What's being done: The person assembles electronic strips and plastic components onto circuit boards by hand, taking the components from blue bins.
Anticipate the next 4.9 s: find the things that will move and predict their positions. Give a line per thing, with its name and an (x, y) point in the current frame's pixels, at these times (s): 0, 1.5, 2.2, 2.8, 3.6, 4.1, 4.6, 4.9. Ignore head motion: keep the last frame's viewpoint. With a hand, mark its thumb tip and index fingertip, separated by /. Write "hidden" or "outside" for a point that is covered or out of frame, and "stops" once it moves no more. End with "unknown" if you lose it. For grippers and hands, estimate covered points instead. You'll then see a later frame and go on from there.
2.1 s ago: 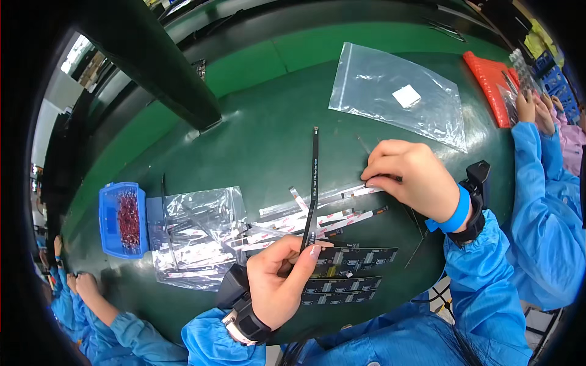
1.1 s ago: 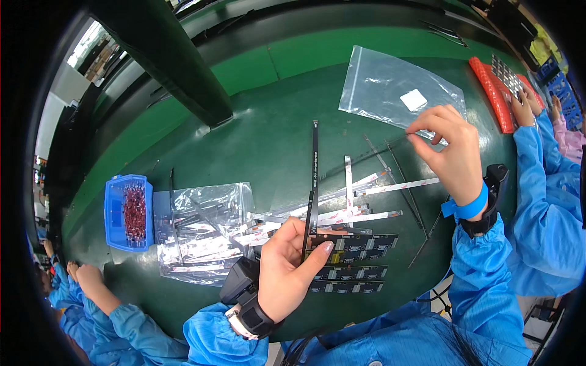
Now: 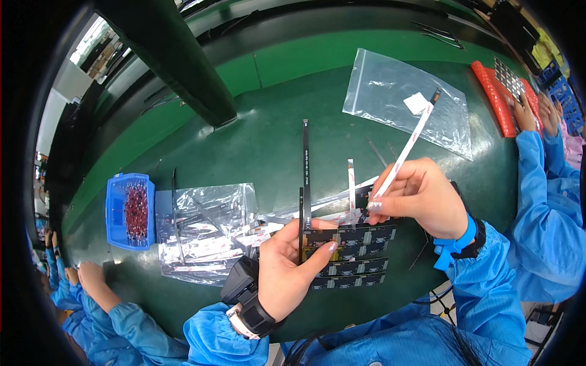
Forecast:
black circuit board panel: (348, 257) (355, 276) (353, 272) (359, 272) (361, 271) (361, 274) (363, 283) (361, 283)
white and black flex cable: (307, 171) (346, 177) (389, 160) (379, 201) (381, 185) (388, 183) (381, 184) (381, 185)
white and black flex cable: (407, 148) (364, 150) stops
left hand: (333, 247)/(332, 226) (327, 247)/(338, 238) (321, 243)/(329, 226) (331, 251)/(343, 246) (340, 253)/(346, 250) (339, 249)/(340, 237) (339, 255)/(346, 247) (344, 257)/(348, 247)
right hand: (376, 205)/(370, 199) (341, 242)/(343, 230) (350, 229)/(352, 223) (408, 147)/(412, 144) (419, 139)/(422, 115) (362, 240)/(353, 227) (362, 244)/(364, 238) (360, 244)/(362, 236)

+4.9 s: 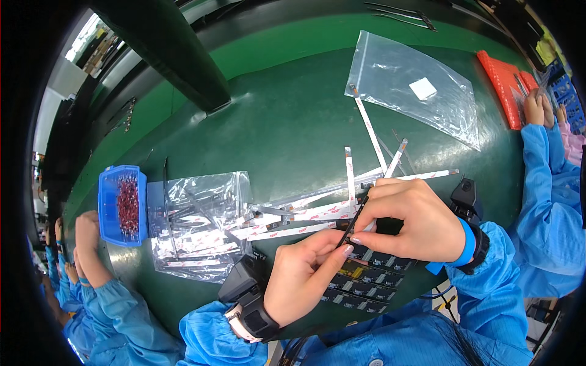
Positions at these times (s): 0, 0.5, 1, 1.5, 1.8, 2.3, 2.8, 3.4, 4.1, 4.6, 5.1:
black circuit board panel: (364, 278) (364, 278) (367, 273) (366, 273) (365, 274) (363, 277) (361, 279) (364, 271) (362, 267) stops
white and black flex cable: (387, 174) (391, 177) (358, 162) (368, 161) (368, 161) (370, 159) (368, 161) (357, 174) (341, 169) stops
left hand: (347, 250)/(350, 239) (346, 249)/(350, 239) (339, 247)/(346, 232) (346, 251)/(351, 229) (344, 249)/(350, 229) (339, 246)/(348, 239) (336, 248)/(340, 246) (329, 247)/(336, 244) (322, 238)/(328, 232) stops
right hand: (364, 237)/(366, 229) (367, 238)/(368, 226) (357, 234)/(353, 224) (358, 232)/(360, 228) (357, 232)/(357, 230) (355, 237)/(357, 233) (354, 239)/(356, 235) (392, 177)/(389, 172) (393, 183)/(404, 170) (392, 169)/(399, 166) (408, 190)/(416, 180)

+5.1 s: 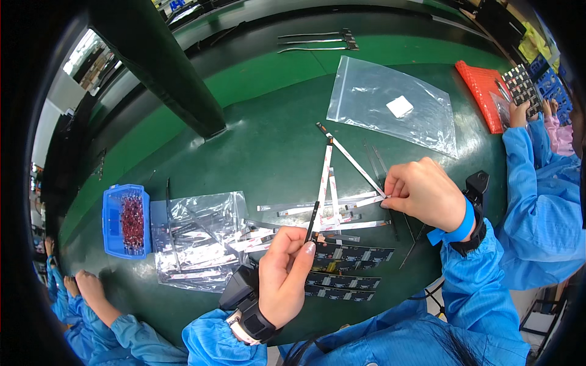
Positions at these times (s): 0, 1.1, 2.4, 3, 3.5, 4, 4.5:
black circuit board panel: (346, 271) (347, 268) (343, 279) (340, 280) (335, 274) (338, 274) (332, 269)
white and black flex cable: (323, 186) (325, 180) (319, 189) (315, 195) (300, 186) (297, 194) (285, 189)
white and black flex cable: (353, 162) (374, 202) (376, 183) (362, 181) (328, 178) (323, 191) (311, 186)
white and black flex cable: (334, 197) (334, 197) (334, 197) (334, 197) (334, 197) (334, 197) (344, 204)
left hand: (311, 247)/(315, 239) (333, 255)/(322, 231) (338, 263)/(336, 238) (336, 265)/(326, 245) (329, 253)/(313, 240) (332, 259)/(327, 236) (323, 248)/(307, 210)
right hand: (390, 201)/(396, 192) (366, 218)/(360, 210) (347, 249)/(346, 241) (342, 252)/(340, 243) (347, 251)/(344, 243) (360, 191)/(348, 180) (364, 193)/(364, 188)

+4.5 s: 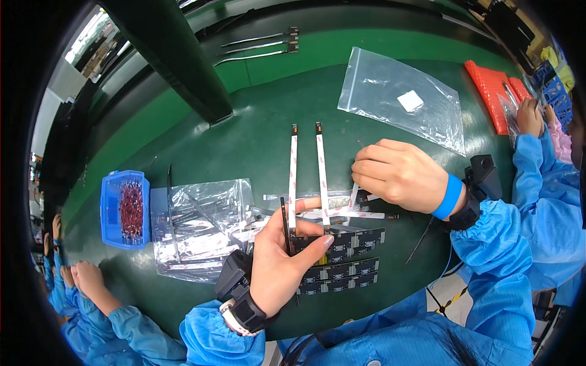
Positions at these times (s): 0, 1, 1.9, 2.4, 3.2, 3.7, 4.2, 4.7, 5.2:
white and black flex cable: (293, 178) (290, 178) (290, 178) (287, 177) (278, 172) stops
white and black flex cable: (353, 196) (386, 124) (359, 166) (377, 123) (397, 149) (382, 142) (387, 143) (391, 144) (380, 143)
left hand: (330, 240)/(314, 201) (327, 244)/(313, 200) (327, 244)/(313, 200) (324, 241)/(309, 200) (321, 238)/(298, 197) stops
right hand: (373, 186)/(373, 180) (442, 136)/(439, 132) (407, 184)/(409, 176) (393, 182)/(382, 177) (368, 213)/(366, 207) (360, 216)/(357, 202) (360, 220)/(357, 204) (359, 221)/(354, 205) (357, 226)/(354, 207)

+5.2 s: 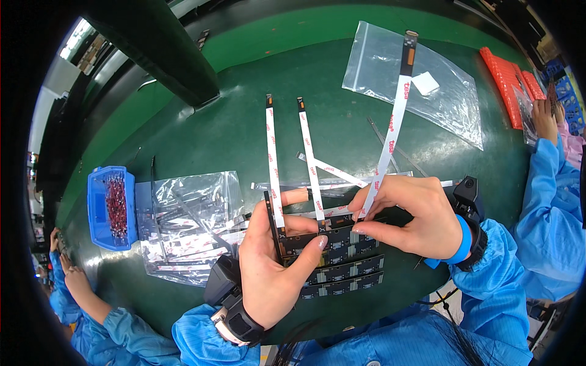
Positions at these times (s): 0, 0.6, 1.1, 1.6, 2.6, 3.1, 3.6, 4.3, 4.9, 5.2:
black circuit board panel: (341, 262) (342, 260) (342, 261) (343, 253) (358, 249) (359, 249) (363, 245) (368, 251) (396, 243) (394, 248)
white and black flex cable: (273, 165) (270, 162) (270, 159) (274, 166) (281, 172) (279, 180) (281, 179) (284, 176) (368, 106) (337, 349)
white and black flex cable: (310, 162) (307, 162) (305, 163) (313, 158) (317, 154) (313, 161) (318, 159) (333, 155) (471, 99) (385, 351)
white and black flex cable: (394, 131) (338, 149) (355, 154) (360, 137) (354, 138) (351, 146) (354, 143) (377, 136) (548, 106) (442, 352)
left hand: (321, 245)/(295, 191) (322, 242)/(294, 190) (321, 244)/(292, 190) (317, 240)/(295, 189) (302, 253)/(286, 264) (305, 261)/(293, 271) (307, 258)/(291, 271) (313, 254)/(301, 268) (308, 266)/(326, 300) (322, 291)/(341, 309)
right hand: (362, 227)/(359, 206) (361, 230)/(368, 222) (364, 228)/(371, 223) (368, 226)/(379, 218) (380, 213)/(380, 207) (383, 218)/(381, 214) (384, 212)/(384, 213) (392, 225)/(400, 217) (459, 252)/(457, 245) (437, 279)/(422, 286)

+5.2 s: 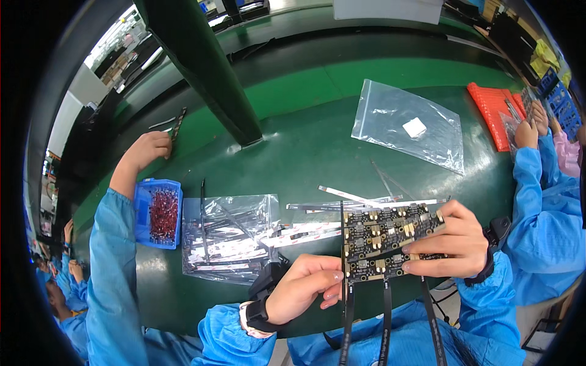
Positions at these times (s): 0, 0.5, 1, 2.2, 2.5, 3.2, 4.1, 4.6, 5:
black circuit board panel: (386, 240) (387, 246) (377, 243) (372, 225) (371, 226) (357, 221) (348, 224) (358, 226) (358, 230)
white and black flex cable: (348, 328) (350, 316) (343, 311) (301, 69) (275, 102) stops
white and black flex cable: (386, 325) (380, 308) (376, 308) (294, 50) (289, 75) stops
white and black flex cable: (433, 322) (410, 301) (406, 304) (300, 46) (272, 87) stops
narrow black circuit board strip: hidden hidden hidden (350, 56) (333, 70) (324, 80) stops
left hand: (337, 273)/(351, 290) (345, 273)/(340, 294) (343, 275)/(339, 289) (347, 256)/(340, 281) (347, 259)/(339, 281) (334, 253)/(337, 279) (345, 270)/(347, 280) (354, 277)/(336, 284) (355, 281)/(343, 287)
right hand: (421, 264)/(408, 265) (418, 270)/(406, 270) (416, 268)/(402, 269) (354, 59)/(346, 51) (345, 89)/(330, 74) (379, 230)/(373, 190) (359, 254)/(351, 238) (364, 263)/(356, 237) (363, 269)/(357, 243)

